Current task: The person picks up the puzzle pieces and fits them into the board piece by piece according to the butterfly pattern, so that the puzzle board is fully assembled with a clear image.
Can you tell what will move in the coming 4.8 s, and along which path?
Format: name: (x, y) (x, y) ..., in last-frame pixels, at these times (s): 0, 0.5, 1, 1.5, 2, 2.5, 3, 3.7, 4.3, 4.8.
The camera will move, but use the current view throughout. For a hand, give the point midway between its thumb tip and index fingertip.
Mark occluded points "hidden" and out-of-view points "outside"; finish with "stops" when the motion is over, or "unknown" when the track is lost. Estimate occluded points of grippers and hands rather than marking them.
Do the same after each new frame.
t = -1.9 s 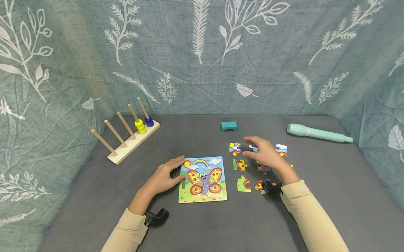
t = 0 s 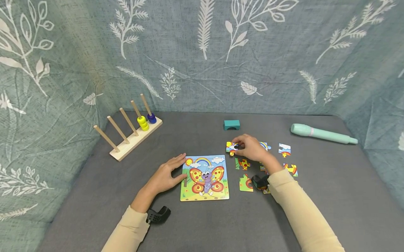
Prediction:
corner puzzle piece with sun: (232, 148) (219, 153) (200, 159) (192, 163) (191, 164) (191, 163) (194, 164) hidden hidden hidden
right hand: (224, 147) (212, 151) (194, 159) (186, 163) (185, 163) (185, 162) (185, 162) (190, 158) (228, 144) (250, 141)

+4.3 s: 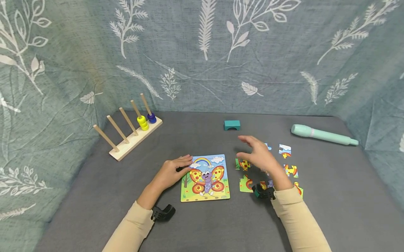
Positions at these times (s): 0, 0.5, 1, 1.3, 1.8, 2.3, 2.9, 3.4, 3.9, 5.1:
puzzle piece with rainbow: (267, 146) (267, 146) (261, 147) (261, 147) (262, 147) (258, 144) (233, 153) (211, 162) (203, 165) (202, 165)
right hand: (228, 145) (251, 141) (254, 144) (253, 146) (254, 147) (250, 144) (226, 153) (206, 160) (198, 162) (196, 163)

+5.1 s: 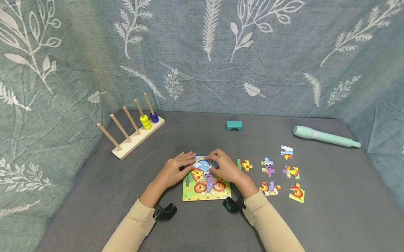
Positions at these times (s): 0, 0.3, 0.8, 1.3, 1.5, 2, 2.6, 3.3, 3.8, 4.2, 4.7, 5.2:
corner puzzle piece with cloud: (287, 151) (287, 151) (287, 151) (287, 151) (287, 151) (287, 151) (286, 150) (286, 150) (286, 149) (272, 148) (236, 155) (219, 160)
left hand: (189, 163) (198, 165) stops
right hand: (199, 162) (199, 162) (201, 160) (222, 151) (237, 149) (263, 145) (276, 149) (276, 151) (276, 150) (263, 148) (228, 154) (212, 158)

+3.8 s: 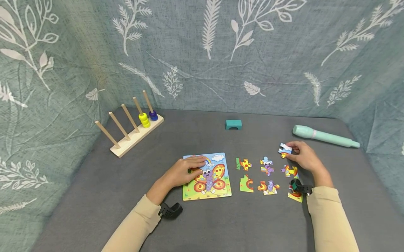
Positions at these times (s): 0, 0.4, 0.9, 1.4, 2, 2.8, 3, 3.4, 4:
corner puzzle piece with cloud: (285, 149) (272, 147) (235, 154) (218, 159) stops
right hand: (275, 149) (263, 147) (228, 153) (211, 158) (208, 159) stops

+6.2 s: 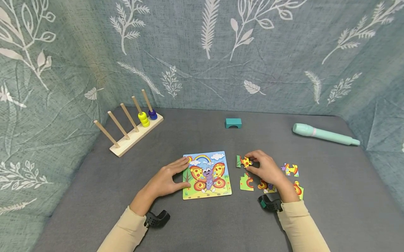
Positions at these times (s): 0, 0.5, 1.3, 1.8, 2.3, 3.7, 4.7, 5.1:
puzzle piece with yellow wing and tree: (244, 162) (238, 162) (206, 172) (195, 173) stops
right hand: (236, 161) (231, 161) (199, 172) (190, 172) (188, 173) (188, 172) (188, 171) (193, 168)

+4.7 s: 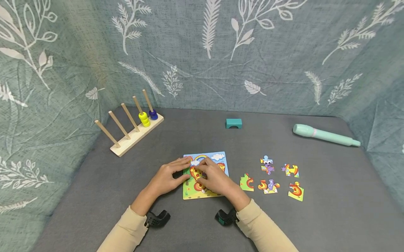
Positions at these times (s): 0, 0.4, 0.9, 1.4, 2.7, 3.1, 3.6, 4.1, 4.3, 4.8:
puzzle piece with purple butterfly face: (267, 165) (267, 165) (267, 165) (267, 165) (267, 164) (263, 161) (244, 163) (219, 172) (211, 173) (207, 174)
right hand: (188, 171) (193, 168) (222, 161) (254, 158) (260, 162) (256, 160) (238, 163) (213, 167) (207, 168) (200, 170)

